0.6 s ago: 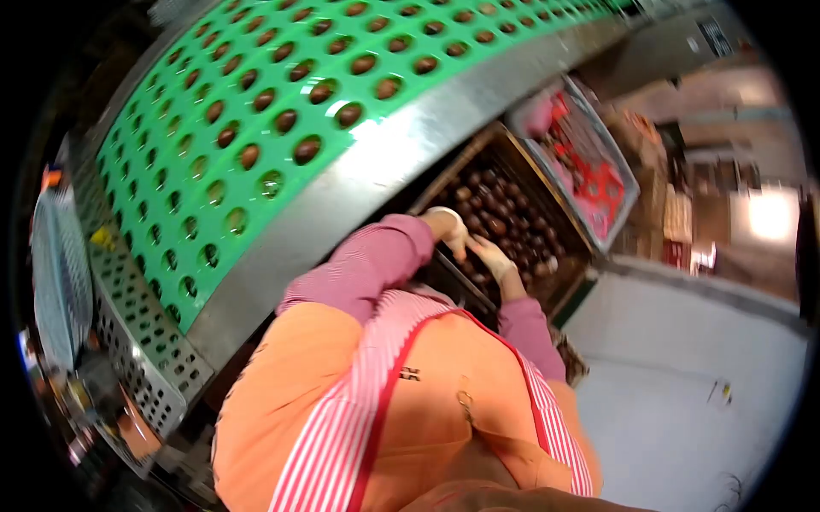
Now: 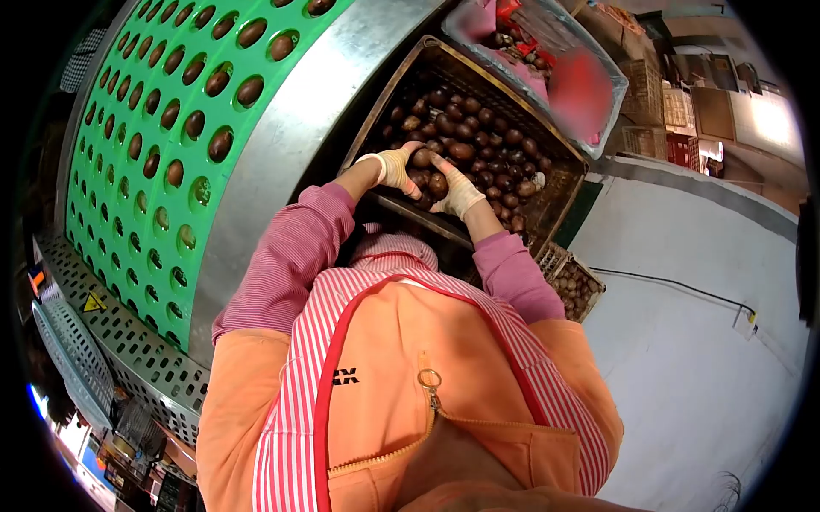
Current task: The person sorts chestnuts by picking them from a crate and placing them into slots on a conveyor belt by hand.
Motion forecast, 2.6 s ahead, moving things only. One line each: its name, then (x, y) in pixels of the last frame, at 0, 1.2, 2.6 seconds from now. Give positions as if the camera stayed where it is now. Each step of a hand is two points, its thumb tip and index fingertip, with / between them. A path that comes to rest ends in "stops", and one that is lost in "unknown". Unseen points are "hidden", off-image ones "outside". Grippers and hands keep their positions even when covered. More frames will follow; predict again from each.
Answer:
handful of dark brown chestnuts: (427, 174) (150, 257) (98, 247)
left hand: (415, 200)/(421, 143) (157, 261)/(137, 242) (101, 242)/(92, 240)
right hand: (435, 150)/(424, 161) (130, 248)/(140, 240) (166, 214)/(149, 197)

